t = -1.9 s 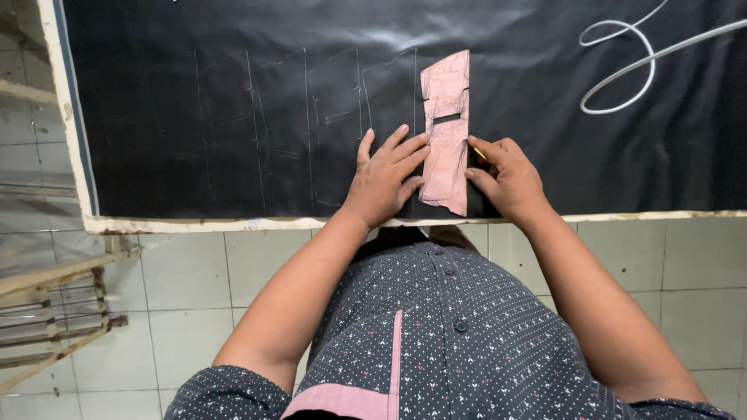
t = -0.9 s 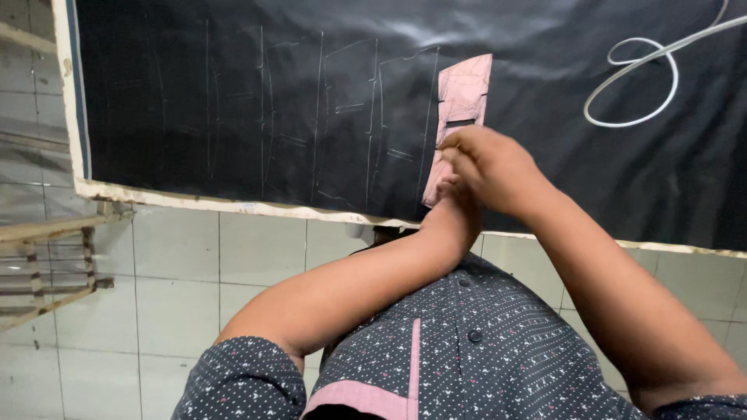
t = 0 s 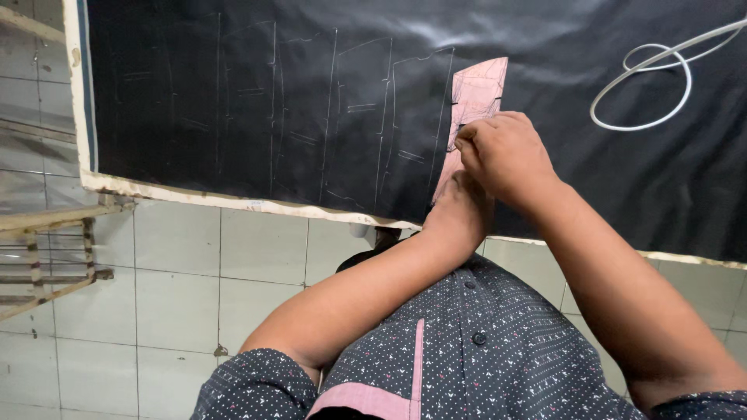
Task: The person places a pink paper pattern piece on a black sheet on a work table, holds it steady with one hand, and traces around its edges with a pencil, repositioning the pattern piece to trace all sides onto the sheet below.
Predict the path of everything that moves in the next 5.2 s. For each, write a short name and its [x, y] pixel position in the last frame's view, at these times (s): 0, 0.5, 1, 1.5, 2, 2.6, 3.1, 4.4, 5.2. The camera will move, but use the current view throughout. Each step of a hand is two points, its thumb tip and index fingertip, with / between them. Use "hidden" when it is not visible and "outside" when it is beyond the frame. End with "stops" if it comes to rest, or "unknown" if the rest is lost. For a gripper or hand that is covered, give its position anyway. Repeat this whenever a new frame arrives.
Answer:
yellow pencil: hidden hidden hidden hidden [512, 55] [511, 77] [509, 90] [487, 227] [468, 224]
left hand: [481, 206]/[477, 186] [486, 191]/[478, 173] [482, 190]/[476, 184] [479, 192]/[476, 182] [475, 195]/[472, 185] [475, 195]/[473, 185] [474, 193]/[472, 183] [444, 192]/[468, 161] [444, 198]/[467, 166]
right hand: [459, 144]/[464, 144] [463, 92]/[469, 94] [459, 72]/[465, 69] [492, 52]/[499, 53] [521, 52]/[525, 53] [513, 73]/[519, 74] [502, 94]/[505, 93] [487, 235]/[491, 227] [464, 232]/[468, 224]

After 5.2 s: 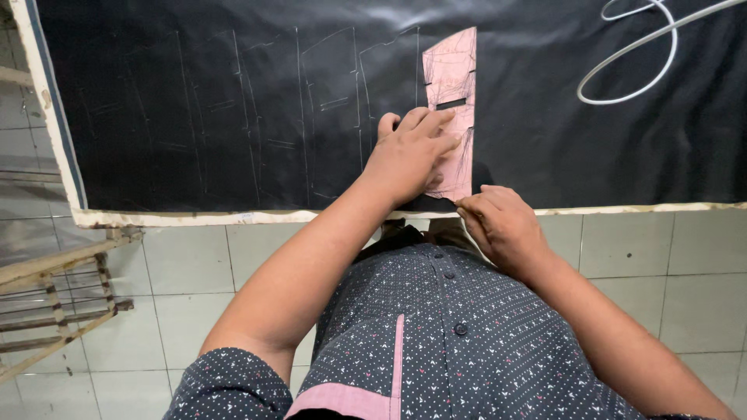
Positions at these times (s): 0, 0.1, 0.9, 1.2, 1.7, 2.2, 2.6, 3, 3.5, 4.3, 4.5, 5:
pink paper pattern piece with slot: [451, 117] [450, 117] [451, 119] [448, 119] [450, 119] [449, 120] [445, 117] [436, 143] [489, 107] [488, 118] stops
yellow pencil: [462, 204] [458, 203] [480, 170] [460, 104] [474, 98] [468, 103] [488, 134] [492, 168] [538, 134] [523, 156] stops
left hand: [436, 182]/[454, 146] [437, 181]/[456, 144] [435, 171]/[452, 142] [440, 176]/[445, 154] [438, 177]/[448, 151] [440, 174]/[449, 150] [431, 176]/[434, 138] [438, 167]/[434, 152] [462, 139]/[469, 90] [460, 164]/[466, 104] stops
right hand: [460, 213]/[462, 205] [456, 213]/[458, 204] [465, 171]/[468, 166] [467, 105]/[468, 102] [472, 100]/[481, 99] [467, 107]/[472, 102] [486, 145]/[472, 148] [496, 178]/[476, 178] [522, 152]/[513, 152] [511, 165]/[510, 142] stops

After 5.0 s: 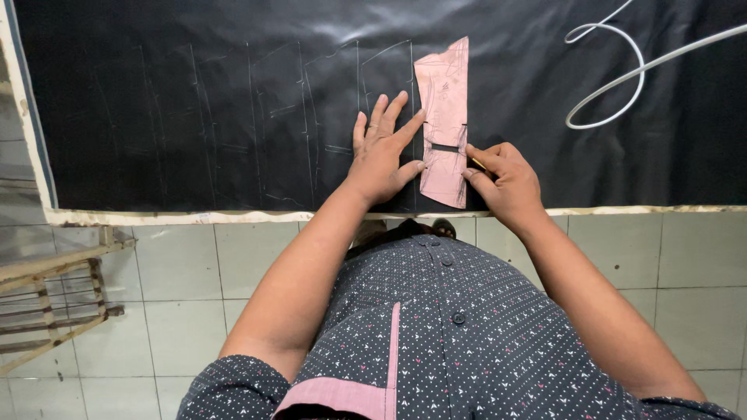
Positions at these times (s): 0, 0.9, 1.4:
left hand: [422, 170]/[423, 113] [421, 171]/[425, 117] [439, 174]/[440, 171]

